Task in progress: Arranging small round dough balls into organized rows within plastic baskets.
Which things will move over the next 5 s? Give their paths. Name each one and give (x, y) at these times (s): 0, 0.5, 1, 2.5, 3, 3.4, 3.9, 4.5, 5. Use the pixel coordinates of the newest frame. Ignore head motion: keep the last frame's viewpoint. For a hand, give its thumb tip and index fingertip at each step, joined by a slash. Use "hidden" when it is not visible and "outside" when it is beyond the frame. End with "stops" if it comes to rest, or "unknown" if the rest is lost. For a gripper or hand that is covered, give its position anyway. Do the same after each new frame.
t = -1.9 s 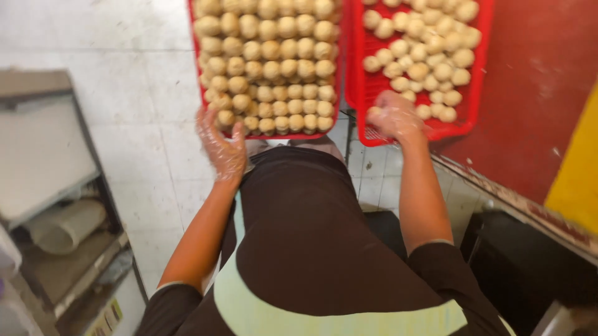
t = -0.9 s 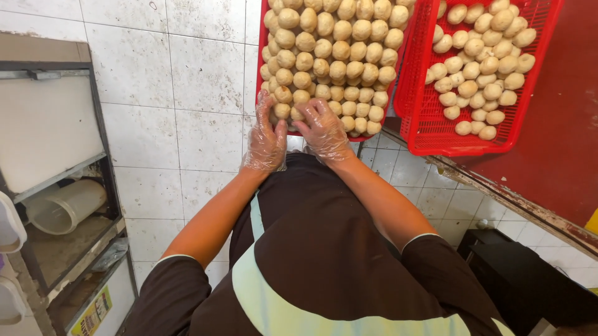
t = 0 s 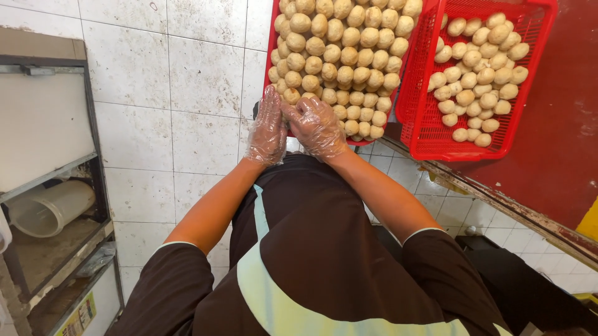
small round dough ball: (435, 81) (435, 81) (435, 81) (363, 101) (362, 103) (362, 93) hidden hidden hidden
left hand: (283, 121)/(279, 96) (289, 127)/(274, 92) (443, 115)/(458, 97) (340, 113)/(355, 96) (352, 123)/(362, 92) (358, 118)/(370, 97) (404, 115)/(415, 95) (413, 113)/(421, 93) (359, 115)/(377, 88)
right hand: (293, 116)/(286, 109) (400, 100)/(405, 91) (442, 107)/(456, 82) (355, 113)/(362, 92) (353, 108)/(366, 93) (365, 101)/(371, 91) (452, 94)/(493, 64) (435, 95)/(447, 84) (419, 103)/(437, 91)

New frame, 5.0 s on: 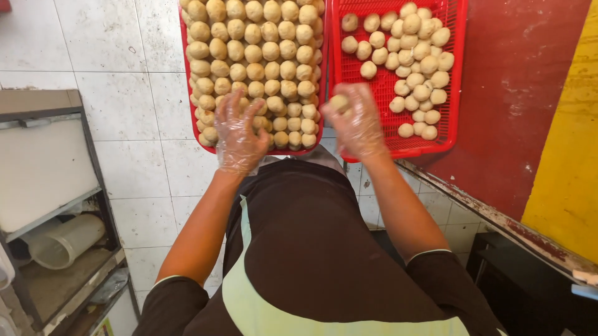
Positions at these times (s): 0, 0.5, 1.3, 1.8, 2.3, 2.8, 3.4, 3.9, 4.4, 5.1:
small round dough ball: (339, 104) (305, 117) (307, 118) (310, 111) (310, 111) (310, 111) hidden hidden hidden hidden
small round dough ball: hidden (348, 132) (348, 132) hidden hidden hidden (306, 105) (306, 125) stops
left hand: (262, 130)/(262, 103) (275, 129)/(269, 105) (281, 130)/(280, 101) (291, 132)/(297, 105) (301, 132)/(306, 103) (302, 128)/(301, 103) (296, 129)/(297, 99) (293, 129)/(305, 104) (295, 132)/(303, 102) (399, 124)/(418, 98)
right hand: (321, 110)/(334, 95) (297, 126)/(293, 105) (289, 115)/(301, 103) (315, 119)/(323, 105) (374, 114)/(382, 111) (411, 97)/(414, 90) (307, 114)/(306, 101) (300, 136)/(304, 115) (321, 123)/(332, 108) (437, 96)/(451, 71)

